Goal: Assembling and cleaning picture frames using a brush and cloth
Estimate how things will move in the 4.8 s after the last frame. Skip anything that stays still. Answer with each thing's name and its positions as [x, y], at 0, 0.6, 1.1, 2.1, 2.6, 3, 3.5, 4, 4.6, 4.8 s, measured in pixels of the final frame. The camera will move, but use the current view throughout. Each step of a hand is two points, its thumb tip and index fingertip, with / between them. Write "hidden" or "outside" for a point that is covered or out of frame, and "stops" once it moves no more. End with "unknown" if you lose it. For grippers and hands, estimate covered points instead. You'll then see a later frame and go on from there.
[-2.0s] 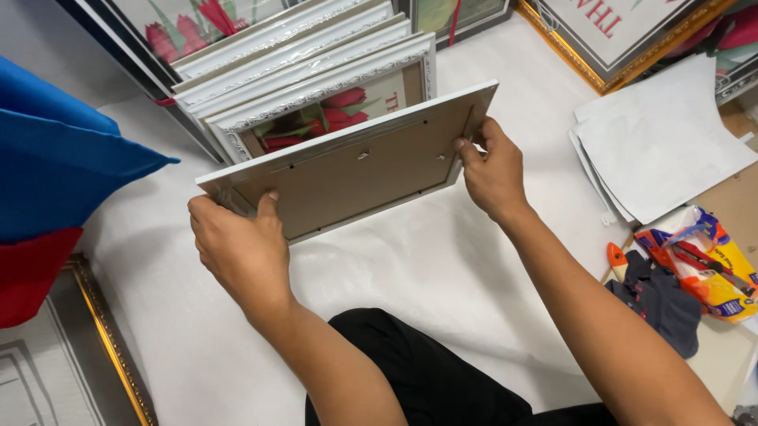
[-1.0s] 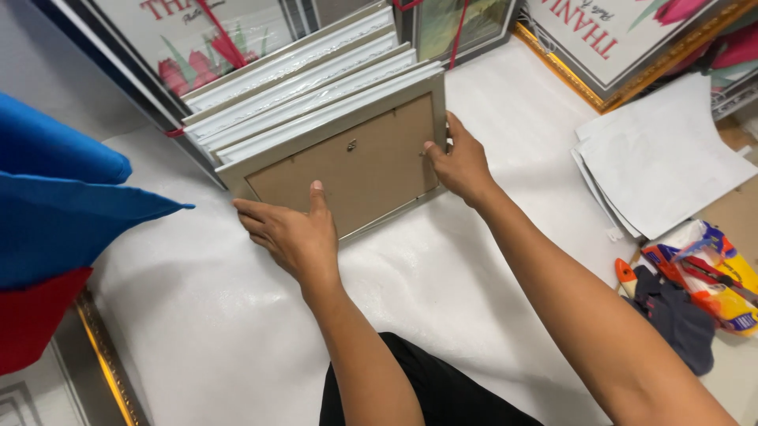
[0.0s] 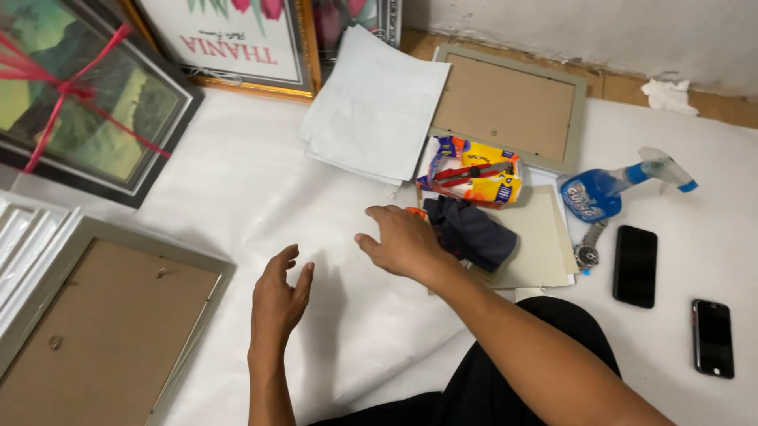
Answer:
grey-edged picture frame with brown backing: [507, 109] [507, 109] [507, 109] [496, 99] [496, 96] [491, 95] [495, 87] [497, 88] [319, 92] [260, 196]
stack of white paper sheets: [374, 106] [374, 106] [374, 106] [351, 97] [346, 112] stops
left hand: [310, 264]/[293, 249] [434, 273]/[426, 255] [430, 259]/[420, 243] [427, 131]/[413, 125] [426, 103]/[411, 102] [430, 98]/[419, 97] [450, 98]/[433, 92] [462, 103]/[447, 95] [242, 166]/[235, 161] [178, 282]/[171, 300]
right hand: [362, 238]/[369, 212] [373, 158]/[378, 138] [364, 176]/[376, 158] [362, 167]/[369, 152] [367, 161]/[372, 150] [368, 159]/[375, 149] [366, 161]/[369, 154] [366, 163]/[368, 155] [431, 135]/[428, 127] [382, 161]/[395, 149]

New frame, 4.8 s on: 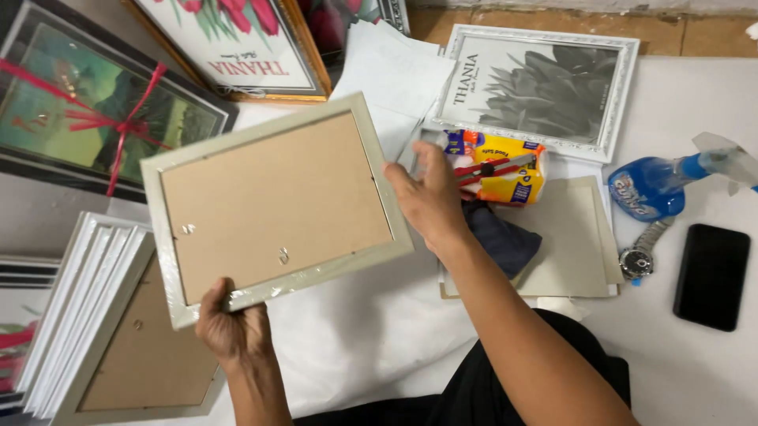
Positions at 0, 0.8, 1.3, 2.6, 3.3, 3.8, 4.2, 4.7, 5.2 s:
grey-edged picture frame with brown backing: [276, 207] [282, 319] [306, 320] [303, 324] [297, 314] [287, 328] [281, 334] [286, 327] [287, 324]
paintbrush with orange handle: [439, 215] [439, 215] [439, 215] [439, 215] hidden hidden hidden [440, 202] [450, 197]
dark grey cloth: [507, 239] [507, 239] [507, 239] [507, 239] [507, 239] [507, 239] [509, 252] [441, 253] [383, 300]
left hand: [216, 282]/[210, 298] [261, 347]/[263, 360] [290, 352]/[285, 374] [288, 349]/[283, 368] [283, 346]/[283, 362] [274, 339]/[277, 357] [268, 340]/[272, 353] [275, 334]/[274, 355] [275, 333]/[274, 353]
right hand: [391, 169]/[411, 153] [365, 236]/[394, 222] [372, 262]/[407, 239] [361, 276]/[416, 245] [363, 249]/[411, 217] [451, 221]/[458, 211] [451, 227]/[465, 205] [435, 191]/[450, 179] [446, 155]/[457, 171]

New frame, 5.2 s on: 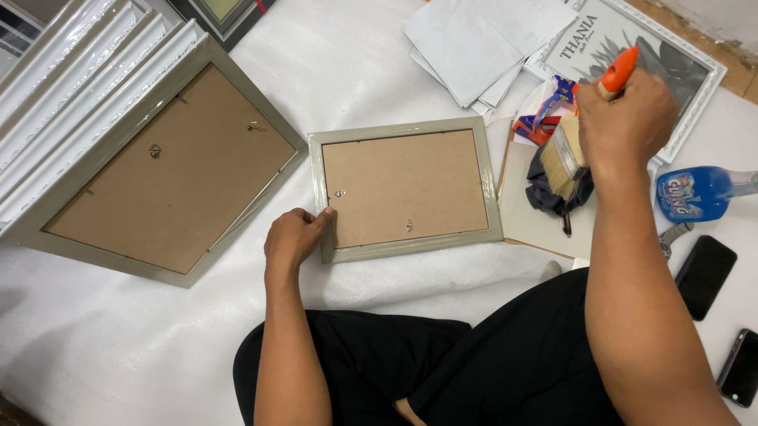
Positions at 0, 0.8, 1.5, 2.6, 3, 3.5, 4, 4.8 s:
paintbrush with orange handle: [583, 124] [367, 225] [397, 236] [472, 118] [492, 208] [343, 240] [463, 197] [435, 170]
right hand: [597, 84]/[605, 102] [377, 222]/[371, 211] [412, 230]/[401, 216] [489, 106]/[489, 111] [493, 204]/[496, 196] [350, 240]/[351, 230] [471, 192]/[470, 180] [447, 170]/[429, 158]

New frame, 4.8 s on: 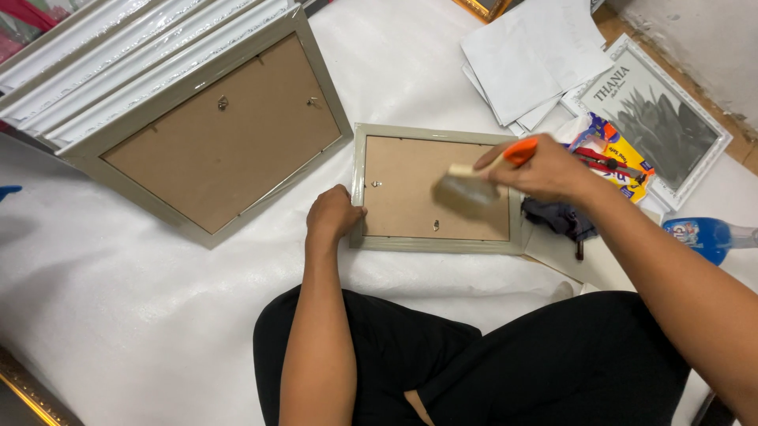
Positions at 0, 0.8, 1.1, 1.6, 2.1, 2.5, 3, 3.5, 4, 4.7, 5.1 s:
paintbrush with orange handle: [486, 175] [389, 140] [387, 164] [490, 176] [605, 171] [593, 195] [595, 209] stops
left hand: [363, 211]/[348, 207] [351, 199]/[347, 205] [357, 201]/[346, 203] [363, 198]/[346, 202] [366, 197]/[348, 203] [370, 196]/[350, 204] [371, 188]/[345, 196] [360, 191]/[344, 198] [359, 192]/[344, 199] [364, 189]/[360, 186] [367, 187]/[363, 187]
right hand: [495, 177]/[478, 165] [395, 139]/[390, 133] [399, 162]/[394, 152] [499, 177]/[493, 166] [584, 156]/[590, 152] [573, 190]/[604, 165] [506, 189]/[521, 185] [504, 192]/[517, 185] [502, 192]/[514, 188] [502, 183]/[517, 184] [500, 184]/[518, 178]

